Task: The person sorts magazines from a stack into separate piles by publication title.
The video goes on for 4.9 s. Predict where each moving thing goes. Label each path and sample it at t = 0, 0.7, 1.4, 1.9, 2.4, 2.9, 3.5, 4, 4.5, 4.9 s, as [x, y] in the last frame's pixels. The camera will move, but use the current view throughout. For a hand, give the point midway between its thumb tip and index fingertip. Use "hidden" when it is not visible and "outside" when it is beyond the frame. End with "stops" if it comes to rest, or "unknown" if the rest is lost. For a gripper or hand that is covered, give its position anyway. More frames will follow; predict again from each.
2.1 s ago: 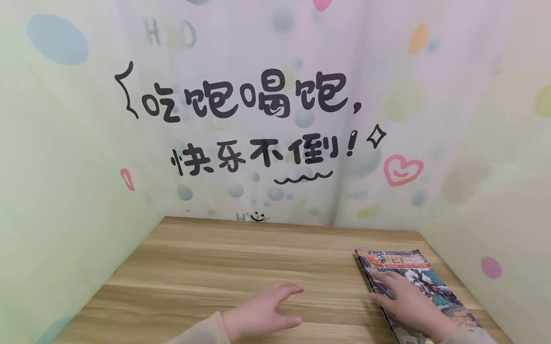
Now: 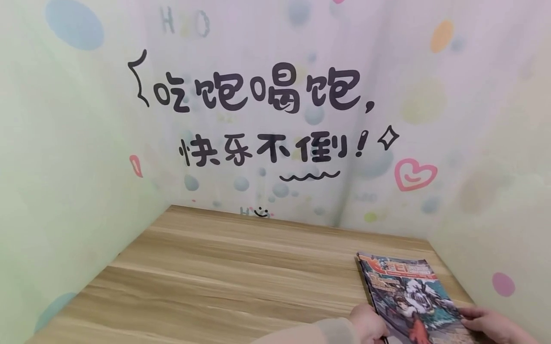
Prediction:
comic magazine with orange title: [415, 300] [383, 294] [339, 283] [317, 278] [301, 273] [294, 273] [294, 273] [294, 272] [294, 272] [295, 268]
right hand: [454, 317] [421, 310] [375, 295] [353, 287] [336, 282] [330, 281] [327, 281] [326, 282] [327, 281] [330, 277]

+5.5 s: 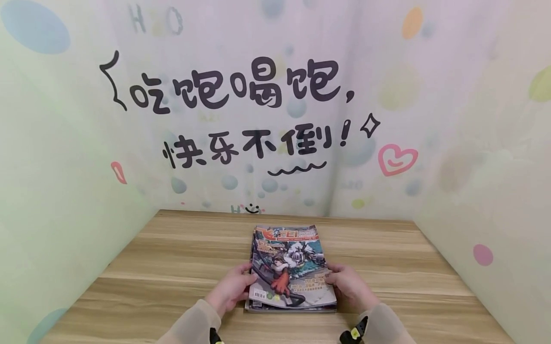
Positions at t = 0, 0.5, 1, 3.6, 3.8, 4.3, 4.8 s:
comic magazine with orange title: [289, 263] [290, 263] [303, 261] [371, 262] stops
left hand: [255, 271] [255, 277] [267, 273] unknown
right hand: [324, 273] [325, 275] [336, 272] [412, 273] [406, 267] [373, 262] [345, 266]

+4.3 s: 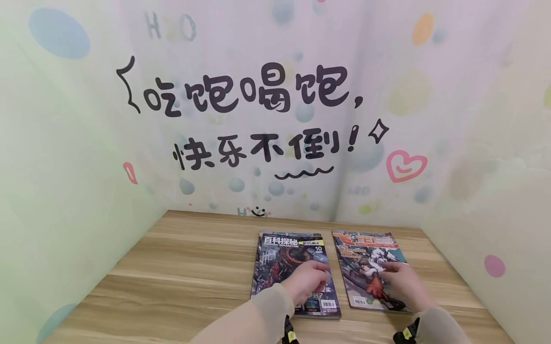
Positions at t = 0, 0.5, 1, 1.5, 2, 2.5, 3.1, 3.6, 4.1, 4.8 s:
left hand: [328, 271] [296, 265] [269, 266] [259, 272] [259, 279] [260, 282] [263, 284] [261, 281] [261, 277] [260, 276]
right hand: [379, 268] [351, 271] [334, 276] [327, 279] [327, 281] stops

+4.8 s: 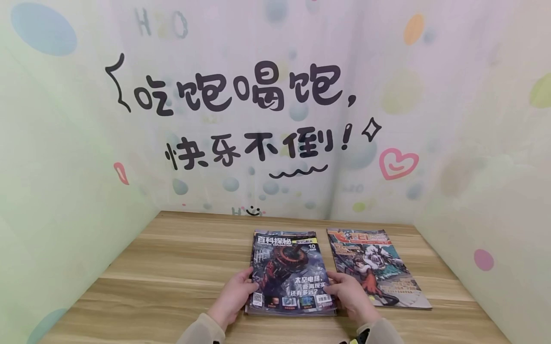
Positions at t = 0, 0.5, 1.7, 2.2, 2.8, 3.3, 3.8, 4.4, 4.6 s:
dark blue science magazine: [289, 268] [290, 266] [244, 256] [223, 255] [212, 257] stops
left hand: [255, 276] [254, 276] [210, 264] [193, 263] [178, 263] [174, 264] [174, 266] [185, 259] [198, 257]
right hand: [324, 280] [324, 280] [276, 263] [254, 262] [242, 269] [236, 268] [236, 267] [257, 265] [269, 264]

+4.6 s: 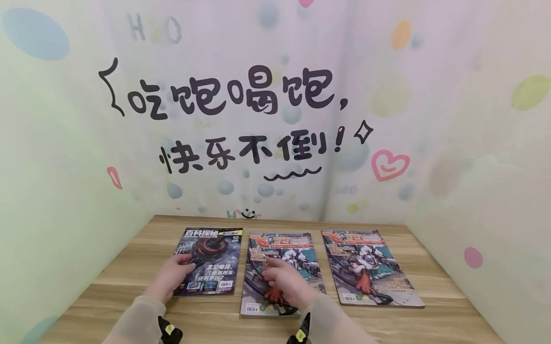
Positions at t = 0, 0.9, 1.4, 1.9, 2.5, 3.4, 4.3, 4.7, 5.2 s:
left hand: [193, 260] [246, 270] [250, 273] [251, 282] [249, 283] [248, 284] [249, 283] [248, 278] [245, 278]
right hand: [264, 266] [304, 266] [313, 270] [314, 279] stops

